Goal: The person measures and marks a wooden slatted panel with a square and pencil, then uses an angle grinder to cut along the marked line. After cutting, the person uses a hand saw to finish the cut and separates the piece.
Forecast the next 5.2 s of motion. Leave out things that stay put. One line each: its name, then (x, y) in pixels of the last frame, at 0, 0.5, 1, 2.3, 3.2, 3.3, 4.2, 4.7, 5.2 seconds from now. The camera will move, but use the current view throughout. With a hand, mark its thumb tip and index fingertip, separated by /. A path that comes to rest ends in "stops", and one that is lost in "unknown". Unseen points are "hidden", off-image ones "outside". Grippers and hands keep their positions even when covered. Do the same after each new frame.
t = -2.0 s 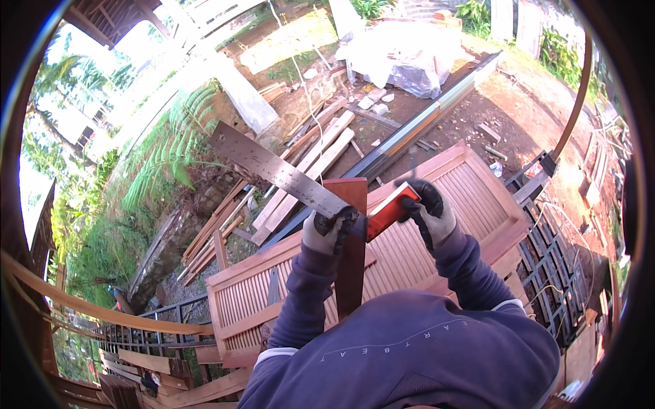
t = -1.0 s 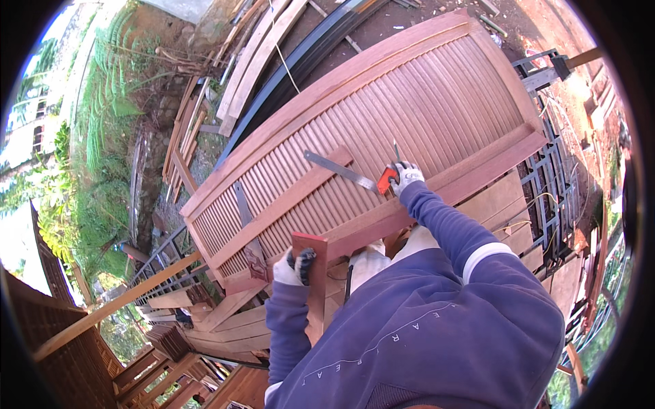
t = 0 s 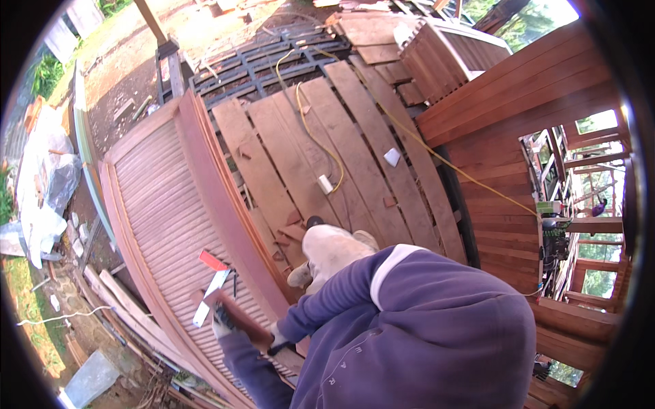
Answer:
reddish wooden plank: (242, 319) (269, 231) (228, 205) (221, 277) (190, 232) (187, 238) (223, 200) (190, 267) (226, 190)
wooden plank with mitred ends: (295, 234) (295, 234) (295, 234) (303, 239) (232, 226) (232, 229) hidden hidden hidden
angle grinder: (315, 222) (315, 222) (315, 222) (315, 222) (315, 222) (315, 222) (315, 222) (329, 231) (326, 224)
left hand: (227, 310)/(231, 307) (305, 321)/(265, 309) (272, 277)/(239, 278) (266, 272)/(233, 283) (251, 277)/(216, 280) (256, 278)/(222, 282) (260, 259)/(233, 260) (254, 268)/(225, 269) (256, 260)/(240, 254)
right hand: (274, 351)/(271, 341) (272, 293)/(274, 289) (325, 237)/(328, 232) (328, 257)/(331, 247) (241, 231)/(245, 231) (242, 237)/(249, 235) (335, 229)/(338, 218) (335, 240)/(337, 225) (329, 240)/(330, 230)

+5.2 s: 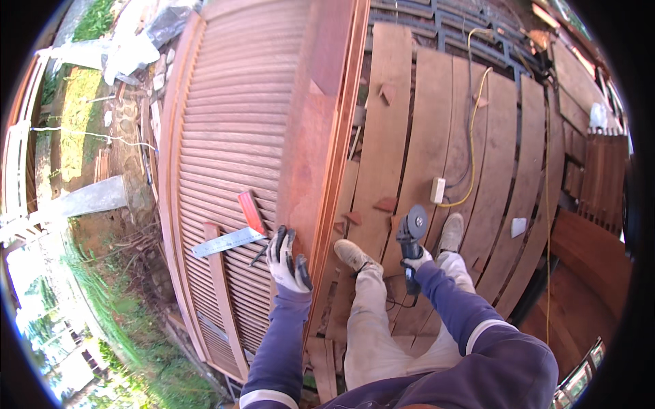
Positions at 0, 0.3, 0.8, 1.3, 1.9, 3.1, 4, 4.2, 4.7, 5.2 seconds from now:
reddish wooden plank: (304, 194) (137, 390) outside outside outside outside (161, 261) (165, 248) (177, 235) (177, 236)
angle grinder: (412, 243) (443, 242) hidden hidden hidden (598, 99) (423, 157) (408, 153) (400, 148) (405, 149)
left hand: (303, 256)/(289, 233) (317, 247)/(288, 229) (272, 319)/(265, 307) (364, 335)/(369, 296) (564, 341)/(568, 310) (447, 205)/(407, 170) (346, 202)/(307, 182) (349, 205)/(310, 183) (348, 207)/(308, 185) unknown
right hand: (401, 261)/(410, 249) (423, 259)/(438, 233) unknown

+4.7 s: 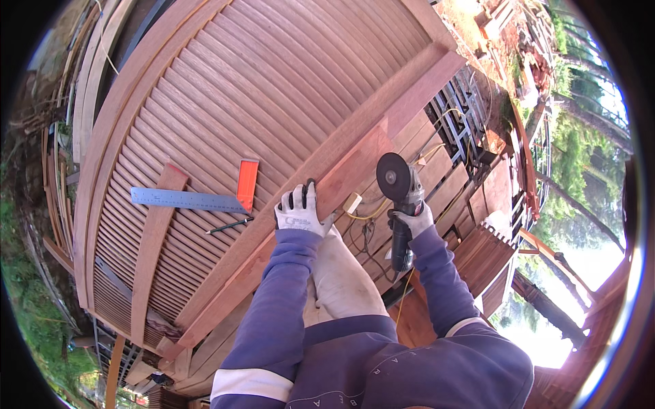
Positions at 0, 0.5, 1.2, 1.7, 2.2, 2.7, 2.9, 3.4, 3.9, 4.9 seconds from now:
reddish wooden plank: (269, 246) (268, 247) (267, 248) (264, 251) (261, 253) (257, 253) (255, 254) (251, 254) (248, 253) (242, 256)
angle grinder: (401, 207) (402, 208) (401, 206) (402, 205) (402, 202) (402, 200) (404, 197) (405, 192) (405, 188) (407, 180)
right hand: (392, 214)/(399, 203) (392, 215)/(399, 203) (392, 214)/(399, 202) (392, 212)/(399, 200) (392, 210)/(398, 199) (394, 205)/(399, 196) (395, 203)/(401, 193) (395, 198)/(401, 188) (396, 194)/(402, 184) (398, 184)/(404, 174)

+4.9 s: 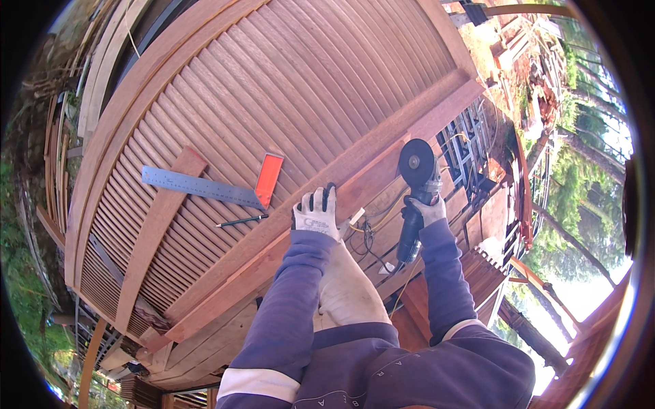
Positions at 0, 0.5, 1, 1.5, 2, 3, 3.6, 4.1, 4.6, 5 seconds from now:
angle grinder: (418, 196) (415, 206) (421, 186) (420, 196) (420, 188) (417, 211) (415, 208) (416, 204) (422, 185) (420, 192)
right hand: (409, 199)/(416, 190) (407, 209)/(413, 199) (413, 189)/(419, 180) (411, 199)/(416, 190) (412, 193)/(419, 183) (408, 216)/(414, 206) (408, 212)/(413, 202) (408, 207)/(414, 198) (412, 187)/(418, 181) (412, 195)/(420, 185)

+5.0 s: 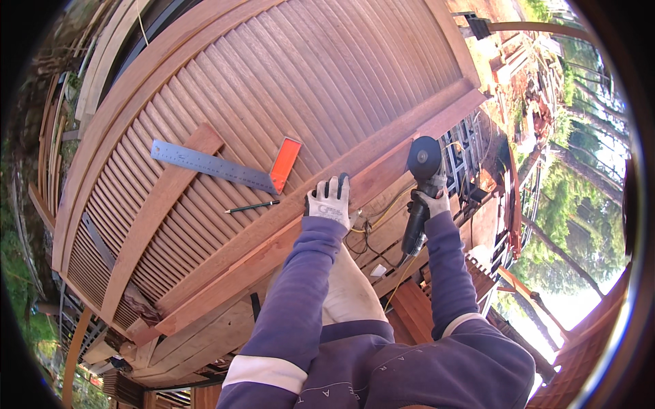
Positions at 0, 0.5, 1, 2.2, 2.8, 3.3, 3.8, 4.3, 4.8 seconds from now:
reddish wooden plank: (293, 235) (292, 234) (292, 234) (294, 234) (295, 234) (296, 233) (294, 229) (249, 248) (140, 169)
angle grinder: (423, 190) (418, 206) (418, 204) (424, 187) (420, 205) (424, 183) (427, 221) (440, 258) (440, 258)
left hand: (354, 214)/(345, 176) (355, 213)/(345, 174) (354, 211)/(345, 175) (354, 213)/(345, 174) (352, 210)/(344, 174) (353, 211)/(345, 173) (355, 208)/(345, 168) (300, 238)/(282, 205) (180, 148)/(154, 111)
right hand: (415, 192)/(423, 183) (411, 208)/(415, 200) (411, 207)/(417, 199) (415, 188)/(421, 182) (412, 206)/(418, 199) (417, 185)/(424, 178) (421, 224)/(426, 217) (434, 259)/(439, 257) (433, 263)/(439, 259)

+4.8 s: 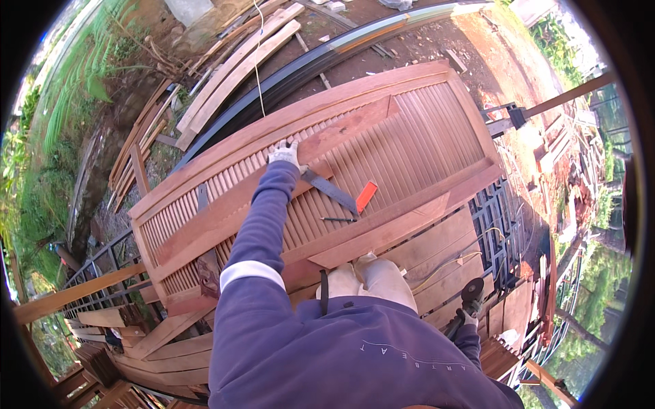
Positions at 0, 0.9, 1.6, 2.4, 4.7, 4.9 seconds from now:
reddish wooden plank: (268, 174) (271, 155) stops
light brown wooden plank: (220, 235) (242, 223) (221, 186) (359, 233) (332, 280) hidden
angle grinder: (467, 307) (462, 316) (465, 302) (451, 298) (451, 255) (451, 255)
left hand: (307, 169)/(296, 142) (285, 205)/(270, 184) (246, 167)/(225, 147) (397, 241)/(388, 211) (404, 245)/(398, 218) unknown
right hand: (460, 310)/(466, 309) (456, 320)/(462, 319) (460, 298)/(466, 297) (447, 293)/(455, 290) (444, 256)/(450, 251) (444, 256)/(450, 251)

